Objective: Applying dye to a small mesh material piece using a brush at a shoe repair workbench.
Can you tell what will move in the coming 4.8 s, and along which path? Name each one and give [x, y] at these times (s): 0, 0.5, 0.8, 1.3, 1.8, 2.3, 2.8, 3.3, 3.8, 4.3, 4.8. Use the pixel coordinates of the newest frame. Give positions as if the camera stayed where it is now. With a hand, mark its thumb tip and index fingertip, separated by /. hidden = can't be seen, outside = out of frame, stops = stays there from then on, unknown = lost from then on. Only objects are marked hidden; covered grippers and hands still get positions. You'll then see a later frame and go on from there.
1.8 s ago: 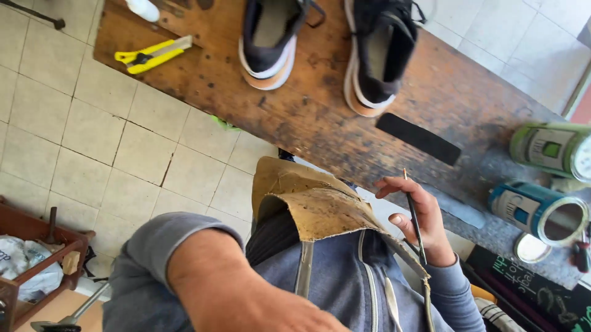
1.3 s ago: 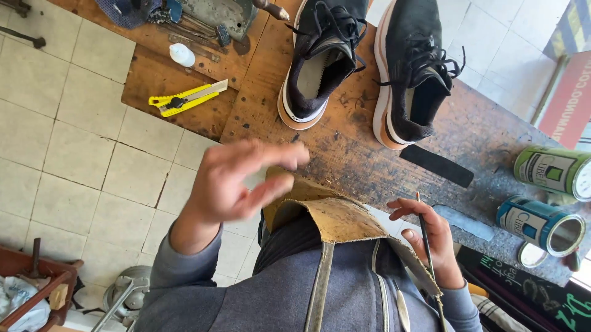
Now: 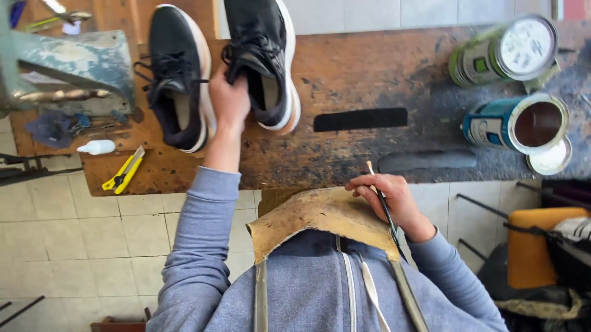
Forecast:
thin dark-handled paintbrush: [385, 207] [444, 207] [486, 212] [483, 175] [467, 186] [398, 196] [407, 177] [420, 178] [455, 190] [536, 158] [529, 157]
black sneaker with white and orange sole: [261, 51] [325, 47] [300, 90] stops
dark gray mesh strip: [428, 160] [428, 160] [428, 160] [431, 162] [406, 181] [352, 192] [356, 172] [359, 175] [366, 176] stops
black mesh strip: [360, 120] [360, 120] [360, 120] [360, 120] [360, 120] [360, 120] [360, 120] [360, 120] [368, 115] [370, 96] [355, 99]
open blue tin can: [515, 124] [515, 124] [515, 124] [515, 124] [515, 124] [515, 124] [515, 124] [515, 124] [515, 124] [515, 124] [502, 131]
left hand: [241, 74]/[242, 60] [300, 35]/[306, 28] [309, 42]/[304, 19] [398, 175]/[405, 150] [386, 186]/[386, 187] [334, 188]/[339, 185] [327, 175]/[325, 164] [329, 175]/[321, 164] [365, 126]/[370, 105] [365, 115]/[371, 95] [342, 153]/[340, 140]
right hand: [358, 186]/[351, 185] [419, 196]/[411, 188] [479, 181]/[485, 182] [457, 162]/[497, 154] [432, 187]/[473, 149] [374, 197]/[376, 186] [390, 172]/[400, 157] [399, 172]/[420, 156] [432, 184]/[443, 171] [503, 154]/outside [487, 151]/[576, 120]

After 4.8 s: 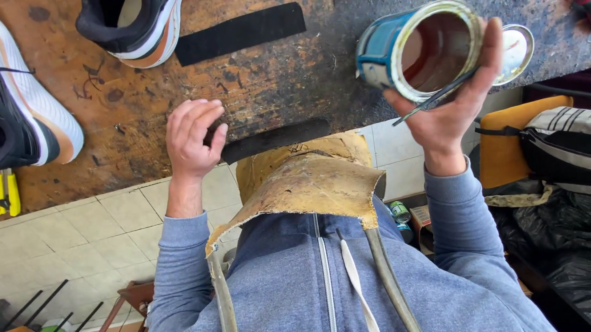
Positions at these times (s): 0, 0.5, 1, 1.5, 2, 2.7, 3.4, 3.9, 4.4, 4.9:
thin dark-handled paintbrush: [439, 96] [341, 104] [415, 206] [403, 177] [359, 110] [344, 86] [368, 79] [427, 85] [397, 161] [374, 217]
open blue tin can: [420, 53] [312, 78] [304, 98] stops
left hand: [226, 125]/[220, 109] [257, 155]/[250, 136] [256, 160]/[247, 139] [254, 164]/[242, 138] [257, 159]/[246, 137] [255, 157]/[246, 137] [255, 157]/[249, 137] [256, 158]/[250, 140] [258, 158]/[251, 143] [264, 157]/[259, 140]
right hand: [391, 94]/[497, 30] [298, 119]/[353, 58] [412, 186]/[412, 170] [407, 180]/[404, 167] [368, 113]/[371, 114] [343, 81]/[351, 81] [385, 70]/[384, 75] [465, 90]/[459, 91] unknown

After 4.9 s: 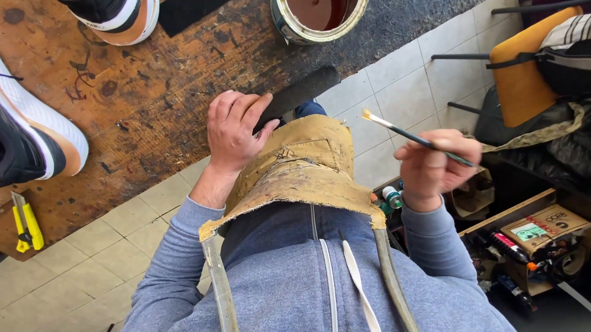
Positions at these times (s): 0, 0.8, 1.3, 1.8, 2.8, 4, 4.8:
thin dark-handled paintbrush: [418, 139] [351, 106] [349, 103] [343, 103] [350, 101] [353, 102] [383, 105]
dark gray mesh strip: [294, 94] [297, 87] [299, 91] [300, 91] [300, 91] [301, 92] [277, 98]
left hand: [278, 118]/[268, 96] [295, 108]/[287, 86] [293, 109]/[288, 88] [293, 109]/[288, 88] [293, 109]/[288, 89] [292, 109]/[289, 89] [274, 115]/[265, 94]
right hand: [438, 147]/[441, 145] [361, 116]/[360, 112] [357, 114]/[356, 108] [353, 112]/[351, 107] [356, 110]/[354, 108] [358, 112]/[355, 109] [396, 111]/[394, 112]

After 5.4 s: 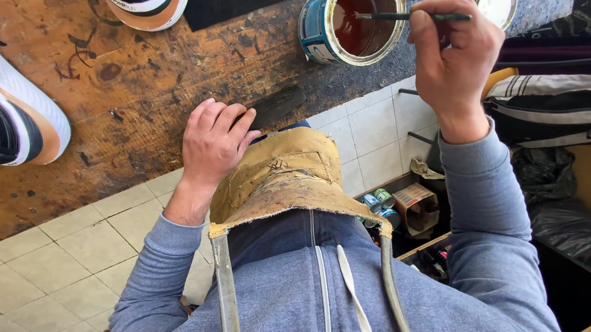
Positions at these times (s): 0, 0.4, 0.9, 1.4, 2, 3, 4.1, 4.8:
thin dark-handled paintbrush: [413, 16] [398, 13] [533, 13] [421, 76] [330, 126] [343, 121] [318, 134] [341, 125]
dark gray mesh strip: [264, 110] [263, 110] [263, 110] [272, 110] [276, 108] stops
left hand: [262, 127]/[252, 110] [253, 130]/[250, 108] [253, 127]/[245, 107] [262, 128]/[255, 107] [267, 127]/[259, 107] [267, 125]/[264, 116] stops
right hand: [421, 8]/[416, 13] [399, 2]/[400, 9] [536, 12]/[517, 16] [544, 223]/[533, 203] [340, 131]/[338, 129] [350, 127]/[346, 126] [327, 138]/[324, 137] [346, 133]/[343, 130]

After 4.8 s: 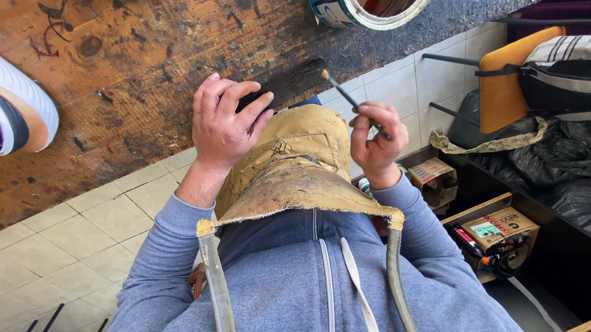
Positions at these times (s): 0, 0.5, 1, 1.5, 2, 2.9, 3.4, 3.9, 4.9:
thin dark-handled paintbrush: [356, 105] [338, 111] [339, 95] [335, 107] [420, 97] outside outside [542, 173] [313, 106]
left hand: [270, 106]/[270, 95] [270, 107]/[269, 95] [270, 107]/[268, 96] [270, 106]/[269, 96] [272, 105]/[268, 96] [271, 108]/[258, 92] stops
right hand: [361, 115]/[358, 111] [347, 116]/[343, 116] [347, 104]/[341, 102] [341, 114]/[336, 113] [438, 103]/[433, 102] outside outside [541, 204]/[524, 190] [324, 110]/[323, 107]

